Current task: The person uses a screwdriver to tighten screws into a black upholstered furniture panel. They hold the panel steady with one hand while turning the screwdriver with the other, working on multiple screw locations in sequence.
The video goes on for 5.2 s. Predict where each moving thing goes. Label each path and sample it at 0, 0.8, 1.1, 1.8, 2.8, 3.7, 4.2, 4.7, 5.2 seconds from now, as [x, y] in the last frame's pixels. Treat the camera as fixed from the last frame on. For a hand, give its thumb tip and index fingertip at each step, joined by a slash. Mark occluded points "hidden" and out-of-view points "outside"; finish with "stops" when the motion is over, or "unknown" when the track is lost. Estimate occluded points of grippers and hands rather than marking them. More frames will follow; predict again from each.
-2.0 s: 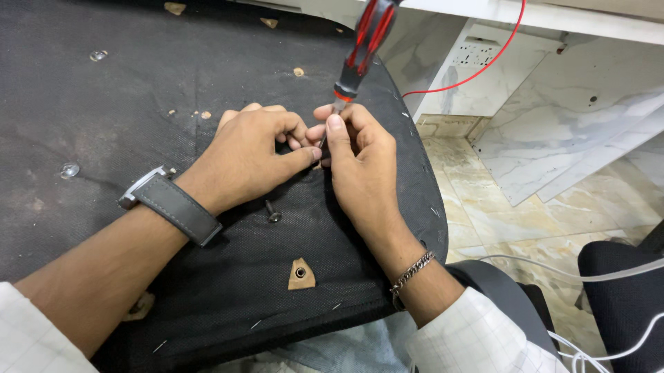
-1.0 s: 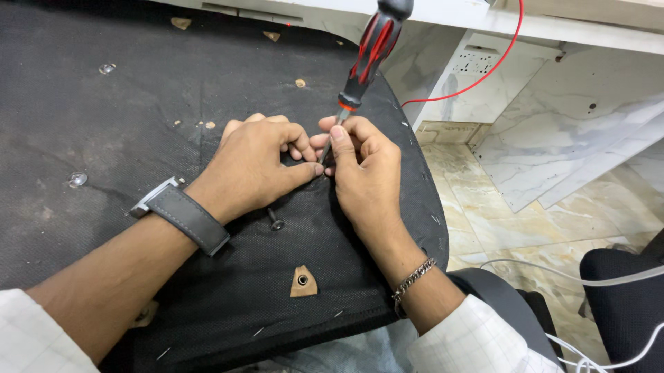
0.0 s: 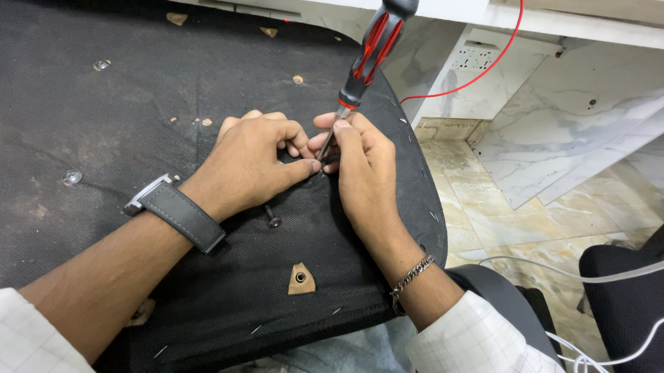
red and black screwdriver: [361, 76] [343, 77] [362, 82] [363, 80] [362, 80] [358, 80] [363, 77] [366, 77] [356, 77]
right hand: [344, 122]/[319, 126] [328, 128]/[318, 130] [321, 129]/[333, 137] [321, 126]/[333, 140] [325, 127]/[318, 130] [324, 126]/[328, 142] [328, 127]/[324, 141] [336, 125]/[323, 128] [334, 123]/[329, 125]

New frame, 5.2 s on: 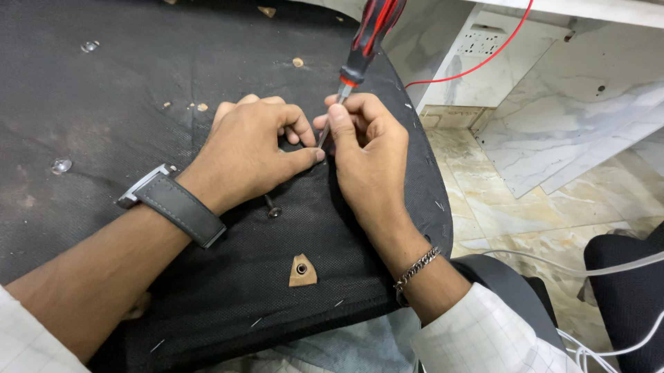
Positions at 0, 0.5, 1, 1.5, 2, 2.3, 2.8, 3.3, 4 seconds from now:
red and black screwdriver: [359, 59] [345, 66] [347, 75] [356, 63] [352, 62] [352, 69] [337, 62] [334, 62] [344, 62]
right hand: [335, 108]/[330, 110] [316, 116]/[328, 122] [315, 117]/[330, 128] [337, 108]/[316, 108] [333, 113]/[314, 107] [317, 116]/[333, 126] [321, 118]/[316, 117] [321, 115]/[309, 119] [330, 111]/[310, 113]

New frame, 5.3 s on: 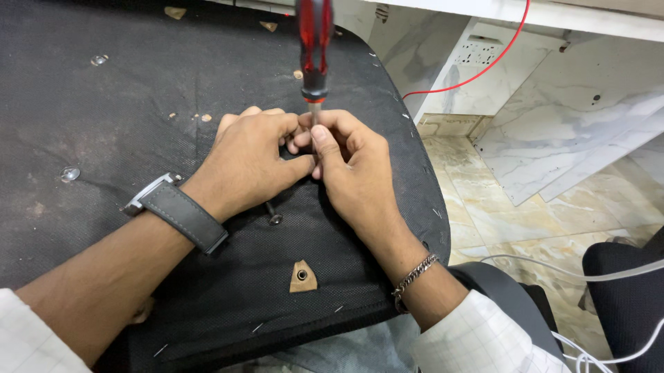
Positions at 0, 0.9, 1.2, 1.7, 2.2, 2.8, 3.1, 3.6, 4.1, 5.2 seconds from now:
red and black screwdriver: [314, 75] [345, 78] [344, 74] [338, 75] [318, 78] [340, 76] [350, 76] [336, 77] [343, 82] [351, 70]
left hand: [314, 160]/[293, 156] [311, 163]/[299, 157] [313, 161]/[301, 152] [311, 160]/[296, 154] [310, 163]/[299, 149] [309, 165]/[297, 158] [312, 161]/[301, 154] [310, 164]/[295, 161] [310, 163]/[296, 155] [316, 163]/[306, 160]
right hand: [316, 129]/[302, 123] [313, 125]/[325, 133] [330, 120]/[311, 122] [310, 124]/[316, 133] [310, 133]/[313, 140] [316, 123]/[304, 123] [329, 120]/[311, 117] [311, 127]/[312, 141] [312, 128]/[329, 139] [329, 121]/[315, 121]

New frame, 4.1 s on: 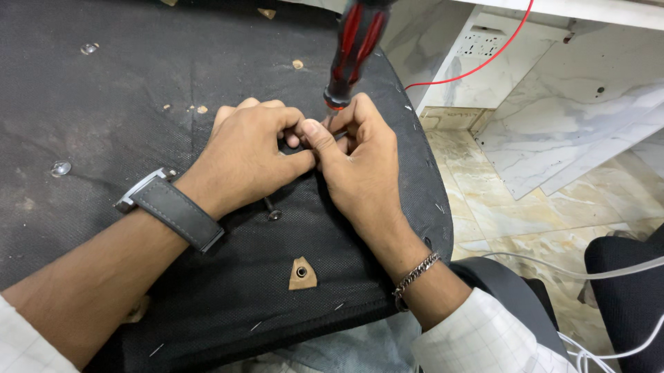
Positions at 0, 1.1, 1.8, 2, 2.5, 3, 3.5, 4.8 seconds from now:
red and black screwdriver: [343, 75] [352, 62] [345, 66] [348, 75] [336, 70] [321, 63] [339, 67] [347, 66]
left hand: [310, 158]/[296, 150] [316, 157]/[305, 155] [315, 156]/[307, 142] [310, 158]/[298, 151] [311, 157]/[304, 146] stops
right hand: [311, 122]/[329, 133] [329, 115]/[314, 115] [323, 113]/[316, 123] [313, 121]/[324, 130] [318, 114]/[314, 126] [313, 126]/[304, 115] [313, 120]/[312, 129] [328, 117]/[314, 124]

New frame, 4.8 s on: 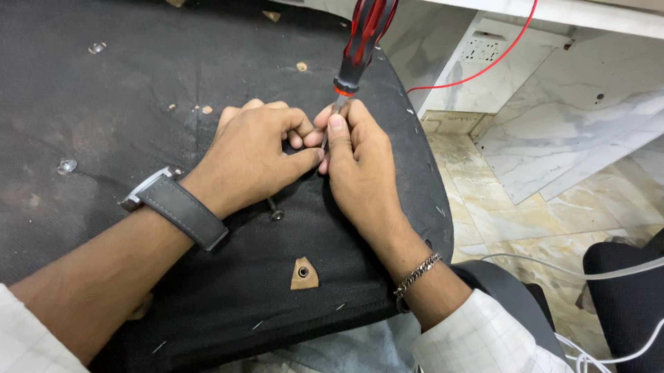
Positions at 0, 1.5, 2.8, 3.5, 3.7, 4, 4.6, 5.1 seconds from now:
red and black screwdriver: [353, 68] [351, 72] [368, 71] [345, 61] [347, 63] [347, 70] [349, 70] [363, 70]
right hand: [333, 119]/[319, 125] [320, 120]/[335, 134] [344, 111]/[324, 110] [329, 115]/[317, 108] [324, 118]/[323, 118] [325, 116]/[318, 120] [331, 119]/[322, 122] [341, 116]/[324, 115]

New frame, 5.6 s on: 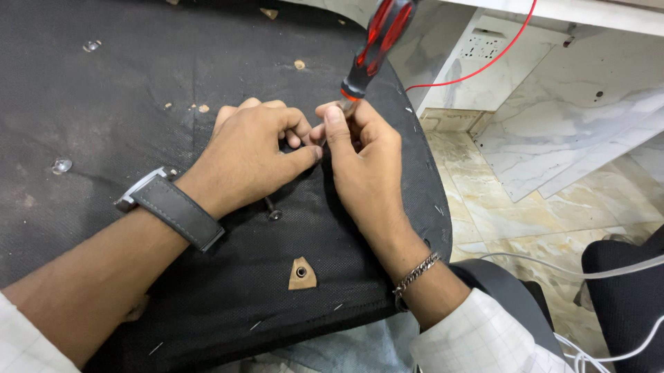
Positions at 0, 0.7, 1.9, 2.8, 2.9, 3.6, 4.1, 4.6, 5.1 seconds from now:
red and black screwdriver: [363, 70] [356, 66] [367, 72] [344, 71] [344, 75] [331, 69] [351, 65] [371, 69] [357, 76]
right hand: [330, 111]/[320, 114] [338, 113]/[321, 118] [335, 112]/[321, 104] [324, 117]/[324, 129] [316, 121]/[330, 133] [314, 121]/[328, 131] [333, 115]/[326, 125] [330, 106]/[320, 115] [332, 113]/[316, 123]

